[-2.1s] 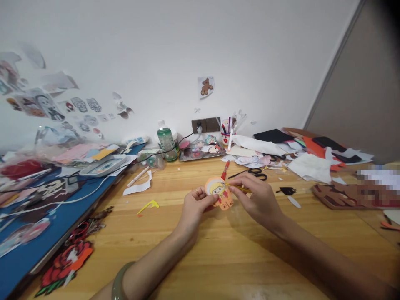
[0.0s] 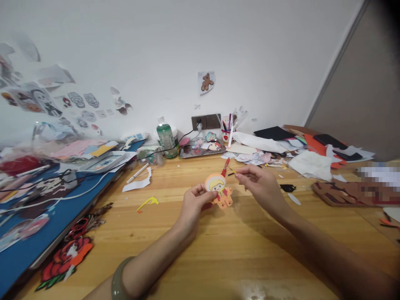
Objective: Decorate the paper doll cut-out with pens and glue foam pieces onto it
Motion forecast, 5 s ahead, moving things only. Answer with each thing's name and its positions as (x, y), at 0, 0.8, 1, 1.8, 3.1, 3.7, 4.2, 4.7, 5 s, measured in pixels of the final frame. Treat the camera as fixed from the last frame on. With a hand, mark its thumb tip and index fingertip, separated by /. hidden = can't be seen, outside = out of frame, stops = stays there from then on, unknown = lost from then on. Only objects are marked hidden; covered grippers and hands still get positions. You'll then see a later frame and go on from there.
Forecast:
orange paper doll cut-out: (219, 191) (218, 187) (218, 184) (218, 193) (223, 204) stops
yellow pen: (233, 172) (239, 183) (239, 181) (253, 186) (242, 198) (245, 196) (241, 193) (234, 193) (235, 192)
left hand: (218, 192)/(216, 190) (216, 189)/(216, 185) (222, 195)/(220, 186) (223, 202)/(220, 199) (217, 187)/(217, 196) (214, 192)/(217, 198) (206, 187)/(211, 188) (201, 185)/(203, 187) (208, 195)/(209, 190)
right hand: (236, 175)/(234, 177) (227, 188)/(235, 198) (228, 186)/(235, 195) (248, 164)/(238, 168) (235, 173)/(220, 173) (237, 174)/(220, 175) (232, 176)/(219, 177) (227, 209)/(224, 189) (224, 222)/(217, 188)

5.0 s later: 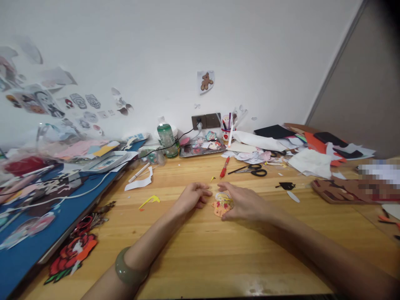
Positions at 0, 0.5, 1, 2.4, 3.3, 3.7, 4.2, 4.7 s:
orange paper doll cut-out: (222, 203) (215, 192) (213, 186) (215, 189) (220, 197) (222, 194) (222, 195) (220, 201)
yellow pen: (234, 190) (234, 189) (237, 172) (236, 180) (228, 181) (235, 178) (235, 178) (231, 182)
left hand: (208, 193)/(209, 188) (217, 192)/(215, 187) (214, 187)/(212, 180) (218, 189)/(212, 188) (221, 198)/(220, 192) (220, 195)/(221, 191) (218, 193)/(220, 192) (220, 194)/(217, 193)
right hand: (224, 219)/(217, 186) (222, 196)/(220, 172) (234, 173)/(231, 169) (228, 180)/(225, 179) (227, 184)/(224, 182) (228, 182)/(225, 178) (228, 182)/(225, 178) (224, 189)/(221, 184)

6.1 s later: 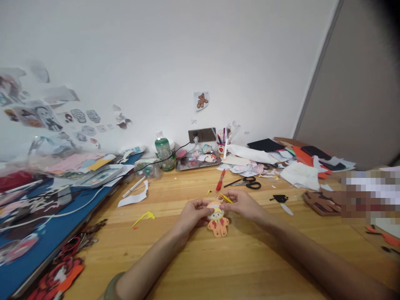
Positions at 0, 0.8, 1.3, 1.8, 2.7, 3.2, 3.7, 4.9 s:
orange paper doll cut-out: (217, 219) (218, 221) (218, 223) (220, 225) (220, 226) (220, 225) (215, 215) (190, 183)
yellow pen: (226, 198) (226, 200) (255, 163) (242, 167) (249, 163) (251, 163) (246, 160) (199, 119)
left hand: (217, 209)/(214, 208) (218, 210)/(214, 210) (219, 211)/(215, 213) (220, 212)/(216, 214) (220, 213)/(216, 215) (220, 213)/(216, 215) (213, 207)/(212, 204) (188, 178)/(190, 179)
right hand: (220, 208)/(219, 202) (219, 209)/(217, 203) (250, 166)/(251, 167) (240, 168)/(241, 166) (246, 167)/(246, 164) (249, 166)/(250, 165) (244, 162)/(241, 161) (196, 121)/(197, 120)

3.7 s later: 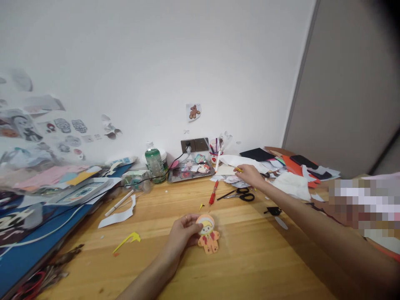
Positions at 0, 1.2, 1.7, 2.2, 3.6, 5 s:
orange paper doll cut-out: (208, 233) (182, 198) (178, 193) (183, 184) (185, 185) (206, 172)
yellow pen: (239, 170) (191, 129) (189, 129) (192, 160) (195, 164) (221, 157)
small white bow cut-out: (186, 132) (183, 130) (180, 129) (174, 166) (178, 169) (202, 157)
left hand: (205, 224)/(205, 220) (180, 192)/(181, 193) (175, 189)/(175, 188) (179, 181)/(179, 178) (183, 179)/(184, 175) (205, 160)/(204, 159)
right hand: (237, 172)/(234, 172) (189, 131)/(190, 130) (186, 130)/(186, 131) (183, 170)/(185, 170) (189, 173)/(188, 169) (211, 162)/(211, 166)

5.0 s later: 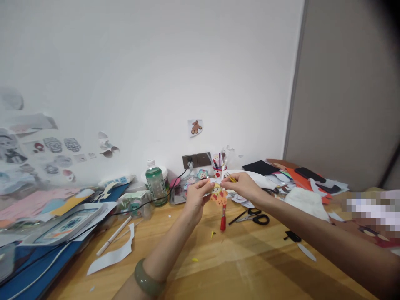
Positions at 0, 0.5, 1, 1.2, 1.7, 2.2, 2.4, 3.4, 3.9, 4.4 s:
orange paper doll cut-out: (219, 196) (218, 189) (218, 188) (219, 187) (219, 178) (222, 175) (223, 176) (223, 176) (221, 183) (223, 183)
yellow pen: (233, 178) (230, 174) (232, 174) (233, 173) (231, 169) (234, 168) (235, 168) (234, 166) (234, 168) (237, 169)
small white bow cut-out: (217, 182) (215, 176) (216, 175) (217, 174) (218, 168) (221, 167) (222, 167) (223, 168) (221, 171) (224, 171)
left hand: (217, 183)/(214, 180) (214, 179)/(211, 178) (213, 177)/(211, 178) (213, 176)/(211, 176) (215, 170)/(214, 169) (214, 166)/(214, 166) (215, 166)/(215, 166) (216, 167)/(217, 166) (220, 174)/(217, 170) (222, 175)/(220, 171)
right hand: (222, 184)/(222, 188) (221, 179)/(223, 184) (222, 179)/(221, 182) (222, 178)/(222, 180) (223, 172)/(222, 173) (227, 170)/(227, 172) (226, 169)/(229, 172) (226, 168)/(227, 172) (225, 171)/(225, 172) (229, 171)/(230, 175)

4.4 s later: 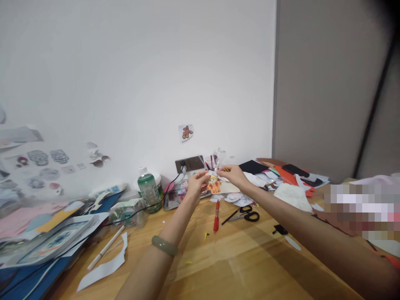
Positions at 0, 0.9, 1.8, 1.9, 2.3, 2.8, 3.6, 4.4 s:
orange paper doll cut-out: (214, 184) (214, 204) (230, 276) stops
yellow pen: (226, 169) (231, 185) (258, 231) (258, 232) (255, 236) (255, 239) (254, 230) (261, 200)
small white bow cut-out: (213, 172) (216, 189) (244, 242) (244, 242) (245, 248) stops
long white paper sheet: (252, 178) (252, 178) (252, 178) (252, 178) (252, 178) (252, 178) (252, 178) (245, 168)
left hand: (212, 176)/(210, 173) (214, 192)/(212, 189) (231, 257)/(226, 252) (226, 253)/(224, 251) (199, 259)/(200, 249) (197, 252)/(208, 237) (220, 211)/(221, 211) (253, 188)/(254, 181)
right hand: (218, 172)/(219, 176) (223, 189)/(224, 194) (254, 245)/(252, 247) (253, 245)/(254, 248) (253, 249)/(254, 253) (253, 248)/(255, 255) (258, 238)/(257, 245) (260, 196)/(257, 197)

